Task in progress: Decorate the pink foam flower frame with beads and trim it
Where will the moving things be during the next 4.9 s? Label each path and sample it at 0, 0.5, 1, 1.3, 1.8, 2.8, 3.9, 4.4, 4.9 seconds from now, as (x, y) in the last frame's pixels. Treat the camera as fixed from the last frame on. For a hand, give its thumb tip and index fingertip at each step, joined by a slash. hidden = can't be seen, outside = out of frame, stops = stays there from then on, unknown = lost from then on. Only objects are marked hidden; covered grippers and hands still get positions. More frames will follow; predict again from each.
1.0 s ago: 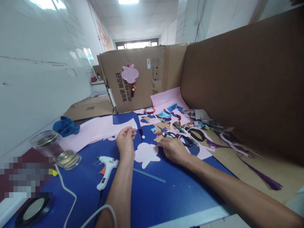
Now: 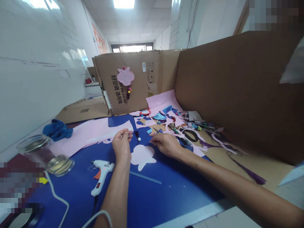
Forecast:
blue pipe cleaner: hidden hidden hidden (174, 116) (144, 130) (143, 134) stops
yellow-green round bead: hidden hidden hidden (177, 116) (146, 130) (145, 133) (147, 132) (147, 132) (145, 136)
left hand: (129, 131)/(128, 129) (128, 131)/(128, 129) (129, 131)/(128, 129) (134, 131)/(133, 129) (145, 133)/(144, 129) (143, 131)/(140, 133) (144, 130)/(142, 135) (145, 131)/(142, 135) (145, 134)/(144, 137)
right hand: (158, 141)/(151, 142) (192, 123)/(187, 120) (204, 123)/(200, 121) (176, 118)/(174, 114) (144, 130)/(143, 126) (147, 133)/(143, 131) (146, 132)/(146, 134) (145, 133)/(146, 136) (147, 136)/(144, 138)

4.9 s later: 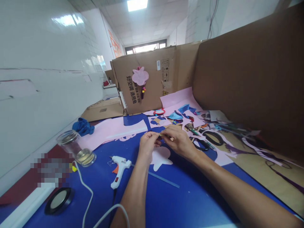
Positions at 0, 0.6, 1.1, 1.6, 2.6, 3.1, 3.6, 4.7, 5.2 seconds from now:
yellow-green round bead: (161, 135) (160, 132) (163, 134) (164, 134) (165, 133) (164, 133) hidden (166, 134) (166, 134)
right hand: (163, 135)/(160, 138) (162, 133)/(161, 135) (162, 134)/(161, 137) (163, 134)/(160, 133) (164, 135)/(166, 135) (163, 135)/(165, 134) (165, 135)/(166, 134) (164, 134)/(160, 135) (165, 135)/(165, 140)

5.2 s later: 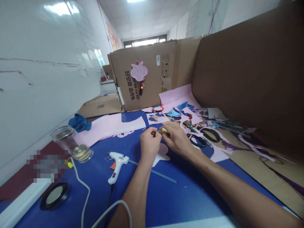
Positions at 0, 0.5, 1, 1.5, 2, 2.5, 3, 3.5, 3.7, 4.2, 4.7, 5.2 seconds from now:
yellow-green round bead: (164, 130) (162, 132) (164, 128) (170, 124) (166, 125) (166, 127) hidden hidden hidden hidden hidden hidden
left hand: (157, 133)/(159, 134) (156, 134)/(157, 136) (158, 133)/(159, 134) (154, 126)/(152, 129) (160, 131)/(160, 130) (158, 134)/(159, 136) (156, 126)/(155, 129) (160, 131)/(160, 131) (158, 132)/(159, 131) (155, 135)/(158, 135) (155, 133)/(157, 133) (155, 134)/(160, 133)
right hand: (163, 132)/(162, 136) (161, 133)/(159, 135) (161, 129)/(166, 136) (163, 125)/(164, 132) (164, 129)/(167, 135) (164, 131)/(156, 123) (162, 130)/(157, 129) (162, 130)/(157, 130) (162, 132)/(157, 132) (161, 133)/(159, 135) (160, 131)/(158, 133) (162, 133)/(160, 136)

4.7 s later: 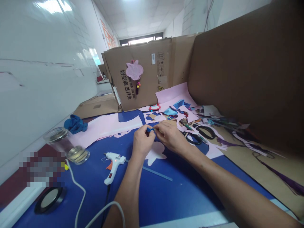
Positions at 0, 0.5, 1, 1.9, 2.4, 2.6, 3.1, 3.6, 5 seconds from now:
blue pipe cleaner: (149, 130) (153, 131) (155, 134) (154, 133) (153, 133) (154, 133) (158, 133) (156, 130) (141, 126)
left hand: (151, 133)/(153, 133) (151, 133)/(156, 132) (152, 136)/(155, 137) (152, 137)/(154, 142) (152, 138)/(152, 141) (152, 137)/(153, 141) (154, 137)/(157, 139) (153, 135)/(155, 137) (147, 123)/(147, 129)
right hand: (157, 130)/(154, 132) (159, 132)/(156, 135) (160, 135)/(159, 140) (159, 136)/(160, 140) (158, 137)/(159, 141) (159, 136)/(159, 141) (161, 136)/(164, 139) (158, 133)/(162, 137) (153, 132)/(154, 140)

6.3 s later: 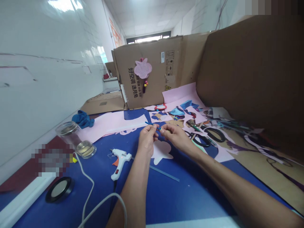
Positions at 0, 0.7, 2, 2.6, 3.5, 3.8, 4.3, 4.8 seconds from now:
blue pipe cleaner: (148, 124) hidden (159, 128) (158, 126) (161, 129) (157, 129) (157, 129) (155, 131)
left hand: (159, 123)/(158, 127) (160, 131)/(164, 131) (160, 126)/(157, 131) (162, 130)/(162, 130) (159, 133)/(163, 136) (160, 133)/(162, 135) (160, 132)/(163, 132) (159, 135)/(164, 135)
right hand: (159, 130)/(161, 134) (165, 131)/(161, 132) (163, 131)/(159, 129) (164, 129)/(162, 132) (167, 133)/(165, 136) (166, 133)/(165, 136) (163, 130)/(167, 138) (163, 134)/(167, 141)

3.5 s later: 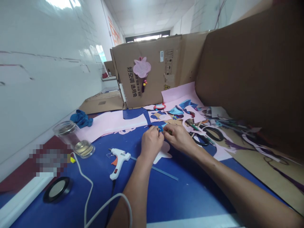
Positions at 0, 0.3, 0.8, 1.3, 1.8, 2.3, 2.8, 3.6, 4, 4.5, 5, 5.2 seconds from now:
blue pipe cleaner: (160, 129) (157, 129) (156, 128) (154, 130) (167, 122) (159, 126) (166, 121) (163, 122) (163, 123) (164, 122) (163, 123) (158, 120)
left hand: (158, 132)/(162, 135) (159, 132)/(161, 135) (159, 131)/(163, 131) (158, 134)/(163, 134) (164, 128)/(163, 125) (157, 127)/(156, 127) (166, 129)/(163, 131) (165, 131)/(165, 134) (167, 131)/(167, 136) unknown
right hand: (166, 132)/(164, 136) (165, 132)/(164, 136) (162, 130)/(166, 137) (162, 134)/(166, 140) (162, 126)/(166, 133) (161, 130)/(158, 124) (164, 126)/(165, 130) (162, 127)/(165, 131) (164, 127)/(164, 131) (163, 127)/(166, 131) (163, 126)/(165, 130) (165, 127)/(162, 129)

